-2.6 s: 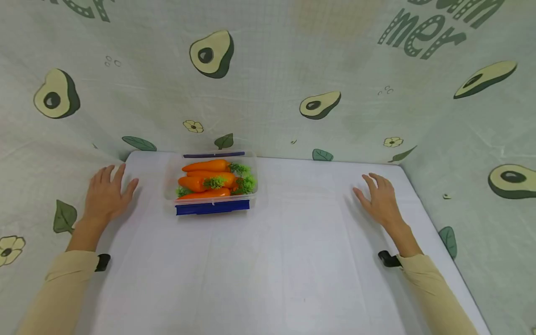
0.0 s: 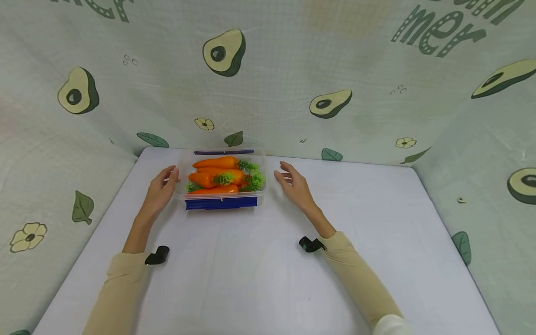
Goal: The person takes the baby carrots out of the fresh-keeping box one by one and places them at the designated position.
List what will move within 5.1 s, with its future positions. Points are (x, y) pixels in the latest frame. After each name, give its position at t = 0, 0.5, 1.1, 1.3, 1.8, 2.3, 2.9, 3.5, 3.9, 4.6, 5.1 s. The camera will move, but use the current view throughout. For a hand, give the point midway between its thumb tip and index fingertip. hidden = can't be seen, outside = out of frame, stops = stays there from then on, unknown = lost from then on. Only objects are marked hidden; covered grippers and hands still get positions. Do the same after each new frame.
clear plastic box with blue latches: (221, 180) (221, 180) (221, 179) (222, 181) (227, 184) (235, 188) (245, 195) (253, 203) stops
orange carrot with green leaves: (219, 163) (219, 163) (220, 163) (221, 164) (226, 167) (234, 171) (243, 177) (251, 185) stops
orange carrot with green leaves: (226, 172) (226, 172) (226, 172) (227, 173) (233, 178) (239, 183) (247, 189) (255, 197) stops
orange carrot with green leaves: (204, 180) (204, 180) (204, 180) (205, 181) (210, 185) (217, 189) (225, 195) (233, 203) stops
orange carrot with green leaves: (218, 191) (218, 191) (218, 191) (219, 192) (224, 196) (231, 202) (238, 209) (246, 218) (248, 222) stops
left hand: (172, 168) (173, 168) (175, 169) (176, 171) (182, 174) (188, 178) (197, 185) (205, 192) (207, 195) (208, 181) (209, 174)
right hand: (278, 168) (267, 168) (266, 170) (267, 171) (273, 176) (281, 181) (292, 189) (302, 199) (304, 204) (296, 186) (272, 182)

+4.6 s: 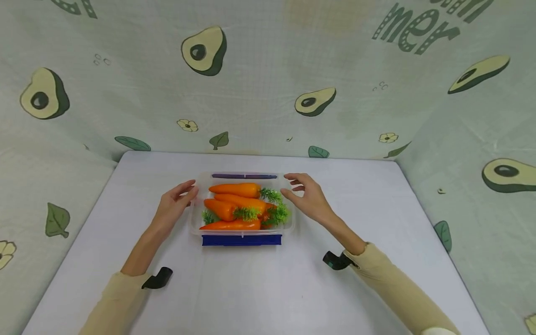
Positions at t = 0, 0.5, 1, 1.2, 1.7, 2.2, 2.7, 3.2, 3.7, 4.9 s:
orange carrot with green leaves: (240, 190) (240, 190) (240, 190) (237, 190) (245, 188) (256, 177) (282, 163) (307, 168) (313, 180) (312, 184)
right hand: (284, 186) (260, 183) (245, 188) (243, 190) (252, 190) (265, 182) (293, 168) (316, 172) (321, 185) (319, 180)

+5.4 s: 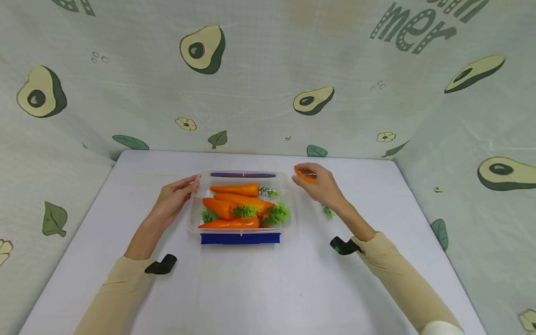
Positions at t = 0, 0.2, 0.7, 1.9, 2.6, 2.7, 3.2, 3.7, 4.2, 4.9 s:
orange carrot with green leaves: (244, 201) (244, 201) (244, 201) (251, 191) (282, 169) (289, 168) (316, 168) (330, 174) (330, 185) (329, 185)
right hand: (297, 174) (284, 176) (260, 192) (257, 197) (289, 174) (296, 174) (323, 175) (337, 181) stops

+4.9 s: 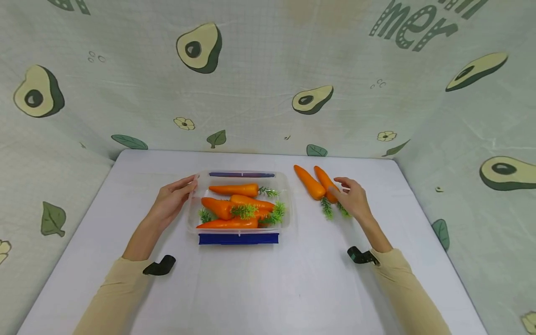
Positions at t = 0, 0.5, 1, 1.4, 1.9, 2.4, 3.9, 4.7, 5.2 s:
orange carrot with green leaves: (219, 208) (219, 208) (219, 208) (219, 208) (219, 208) (213, 204) (228, 194) (262, 174) (292, 168)
right hand: (336, 185) (323, 176) (298, 173) (273, 178) (246, 187) (219, 201) (230, 199) (268, 183) (299, 178)

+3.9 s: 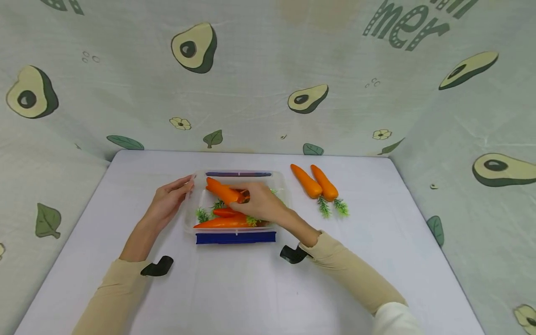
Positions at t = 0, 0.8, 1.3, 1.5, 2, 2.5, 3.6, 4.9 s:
orange carrot with green leaves: (225, 194) (259, 173) (289, 167) (302, 167) (328, 169) (343, 176) (347, 187) (349, 187)
right hand: (227, 198) (265, 182) (295, 176) (307, 176) (336, 177) (350, 182) (354, 189) (303, 178)

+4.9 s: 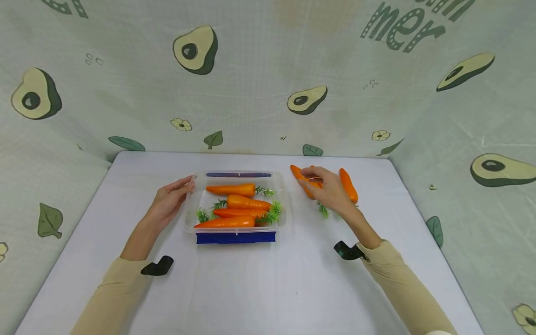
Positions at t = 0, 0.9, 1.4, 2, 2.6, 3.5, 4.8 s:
orange carrot with green leaves: (229, 221) (229, 221) (229, 221) (230, 222) (235, 203) (286, 170) (364, 175)
right hand: (303, 179) (257, 197) (241, 214) (239, 223) (247, 209) (295, 178) (371, 184)

